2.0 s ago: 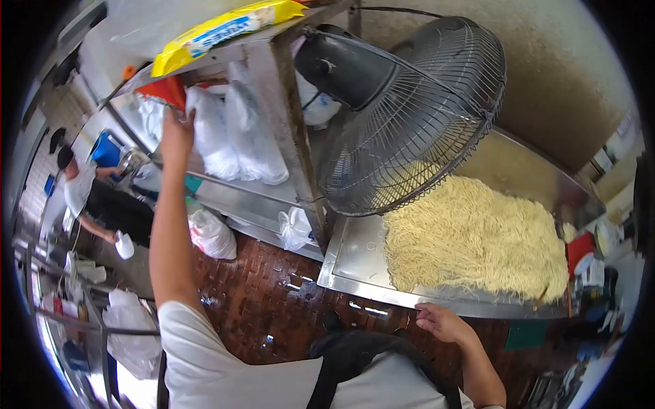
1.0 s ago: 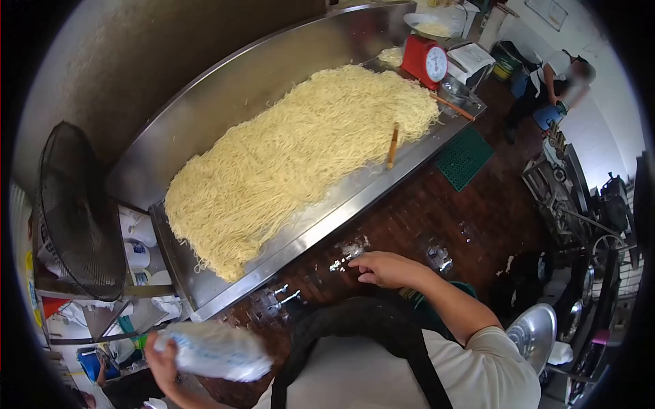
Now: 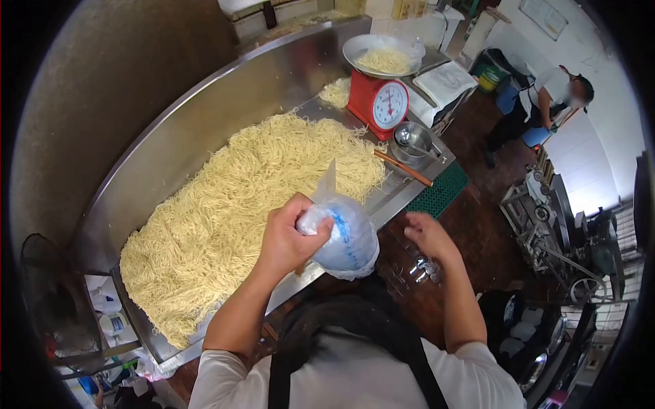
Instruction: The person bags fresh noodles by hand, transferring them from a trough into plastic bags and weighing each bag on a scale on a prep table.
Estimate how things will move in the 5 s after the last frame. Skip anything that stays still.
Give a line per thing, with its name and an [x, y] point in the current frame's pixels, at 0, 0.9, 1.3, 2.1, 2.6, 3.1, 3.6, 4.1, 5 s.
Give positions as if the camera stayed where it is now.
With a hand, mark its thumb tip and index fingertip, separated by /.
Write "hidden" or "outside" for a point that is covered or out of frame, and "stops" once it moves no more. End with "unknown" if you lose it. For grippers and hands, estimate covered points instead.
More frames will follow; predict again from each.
bundle of plastic bags with blue print: [341, 235] [409, 158] [412, 152] stops
yellow-brown bamboo stick with dark bands: [310, 238] [310, 238] [310, 238] [262, 266] [164, 304] [164, 326] [161, 320] [137, 330] [117, 347]
reddish-brown bamboo stick: [403, 168] [391, 206] [398, 202] [402, 176] [271, 237] [196, 258] [183, 269] [134, 275] [108, 350]
left hand: [328, 221]/[313, 218] [428, 133]/[419, 128] [433, 150]/[414, 135] [236, 311]/[224, 310] [156, 365]/[149, 362] [170, 371]/[166, 370] [175, 365]/[171, 366] [158, 373]/[159, 375] [146, 338]/[150, 332]
right hand: [408, 232]/[410, 217] [394, 222]/[392, 213] [396, 215]/[395, 207] [441, 209]/[436, 191] [414, 292]/[399, 245] [281, 255]/[261, 234] [267, 266]/[250, 247] [209, 286]/[206, 266] [157, 354]/[150, 337]

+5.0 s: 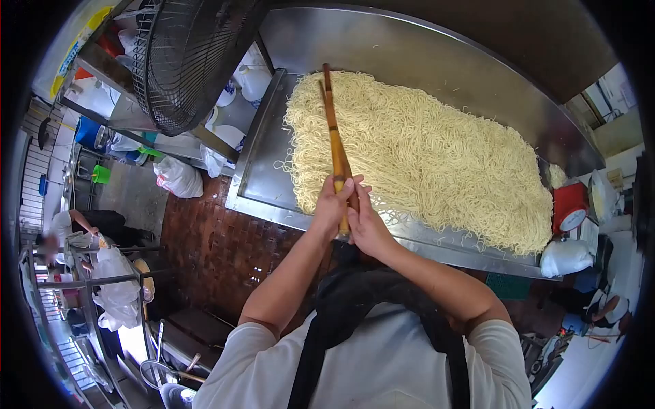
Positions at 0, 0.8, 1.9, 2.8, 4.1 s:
yellow-brown bamboo stick with dark bands: [336, 155] [261, 154] [253, 168] stops
reddish-brown bamboo stick: [339, 146] [256, 150] [249, 159] stops
clear plastic bag: hidden hidden hidden [556, 247] [480, 250]
clear bag partly filled with noodles: [601, 196] [601, 196] [601, 196] [601, 196] [573, 155]
left hand: [348, 181]/[349, 177] [254, 201]/[245, 183] [439, 239]/[433, 215] [560, 247]/[553, 236] [474, 250]/[475, 248]
right hand: [350, 211]/[357, 185] [437, 245]/[436, 233] [593, 264]/[591, 266] [551, 263]/[551, 253] [595, 146]/[594, 146]

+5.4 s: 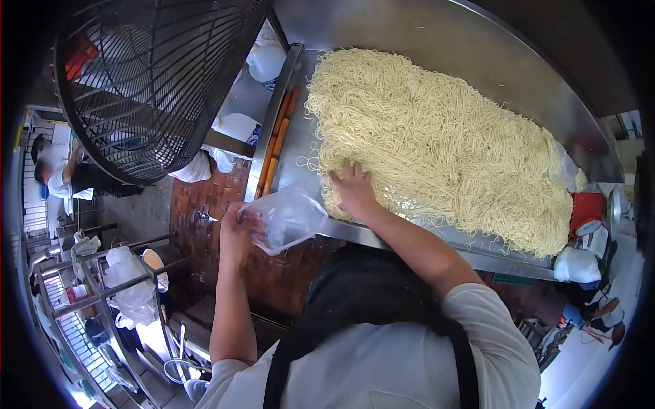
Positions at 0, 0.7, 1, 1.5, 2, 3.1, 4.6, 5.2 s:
clear plastic bag: [287, 220] [386, 129] [395, 150] [341, 170] [316, 196] [342, 184] [337, 169] [327, 182]
left hand: [252, 212]/[255, 210] [363, 100]/[351, 105] [414, 203]/[410, 203] [317, 180]/[313, 177] [328, 221]/[321, 215] [335, 194]/[339, 198] [354, 190]/[355, 194] [383, 199]/[382, 202]
right hand: [346, 193]/[335, 173] [459, 146]/[450, 112] [390, 132]/[384, 111] [361, 190]/[351, 171] [354, 162]/[341, 148] [401, 153]/[399, 130] [329, 165]/[325, 159] [345, 178]/[333, 161]

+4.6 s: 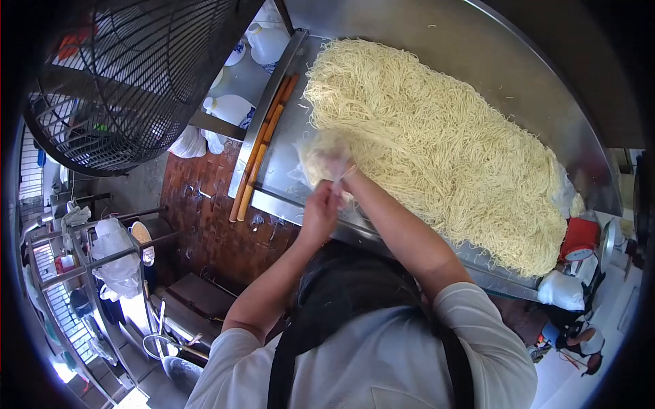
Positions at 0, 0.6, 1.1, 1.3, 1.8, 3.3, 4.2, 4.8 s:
clear plastic bag: [323, 164] [312, 176] [302, 174] [321, 173] [325, 178] [321, 160] [331, 165] [322, 183]
left hand: [338, 188]/[339, 192] [367, 201]/[366, 203] [358, 188]/[357, 190] [365, 197]/[366, 199] [356, 175]/[354, 155] [337, 185]/[322, 171] [370, 176]/[372, 180] [344, 179]/[337, 160]
right hand: [316, 159]/[313, 152] [331, 174]/[321, 154] [333, 183]/[320, 160] [323, 185]/[314, 155] [386, 198]/[385, 167] [370, 174]/[356, 163] [352, 175]/[353, 167] [383, 173]/[368, 150]

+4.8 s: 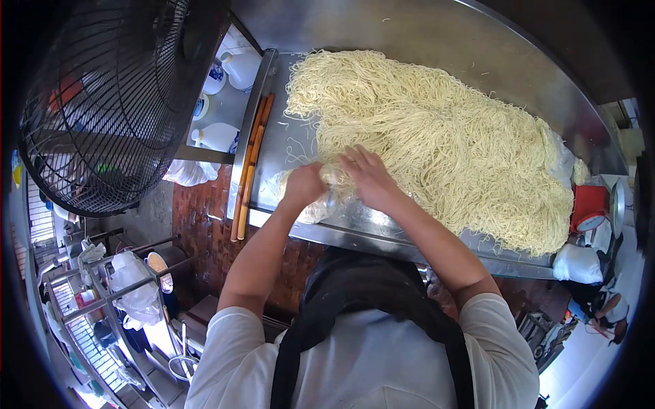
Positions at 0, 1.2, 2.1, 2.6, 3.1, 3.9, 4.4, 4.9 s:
clear plastic bag: [307, 194] [303, 170] [305, 173] [324, 197] [328, 208] [334, 210] [329, 189] [327, 181]
left hand: [327, 187]/[318, 170] [316, 196]/[307, 171] [317, 177]/[309, 175] [317, 190]/[301, 164] [323, 201]/[324, 185] [320, 206]/[315, 196] [311, 203]/[314, 187] [324, 182]/[316, 181]
right hand: [360, 176]/[341, 156] [414, 128]/[406, 115] [320, 182]/[318, 168] [359, 181]/[353, 165] [358, 189]/[351, 168] [395, 139]/[391, 126] [492, 103]/[491, 98] [355, 179]/[348, 158]

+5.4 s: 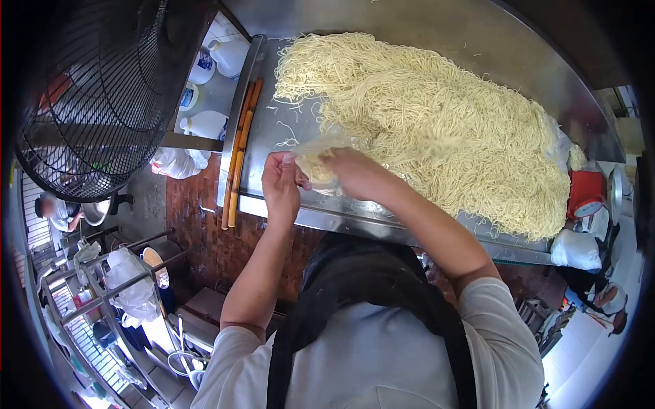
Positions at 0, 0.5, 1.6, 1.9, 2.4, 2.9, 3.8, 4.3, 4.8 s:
clear plastic bag: [316, 167] [319, 164] [317, 174] [306, 176] [324, 167] [323, 165] [518, 258] [542, 250] [598, 253]
left hand: [289, 153]/[295, 156] [293, 153]/[301, 158] [309, 170]/[314, 167] [283, 186]/[287, 172] [308, 155]/[305, 140] [308, 128]/[310, 136] [519, 234]/[513, 240] [544, 243]/[539, 234] [607, 237]/[601, 241]
right hand: [340, 172]/[326, 158] [314, 172]/[304, 167] [403, 144]/[399, 147] [467, 113]/[462, 98] [341, 178]/[340, 157] [347, 171]/[349, 160] [539, 247]/[535, 241] [555, 251]/[554, 245] [608, 242]/[608, 236]

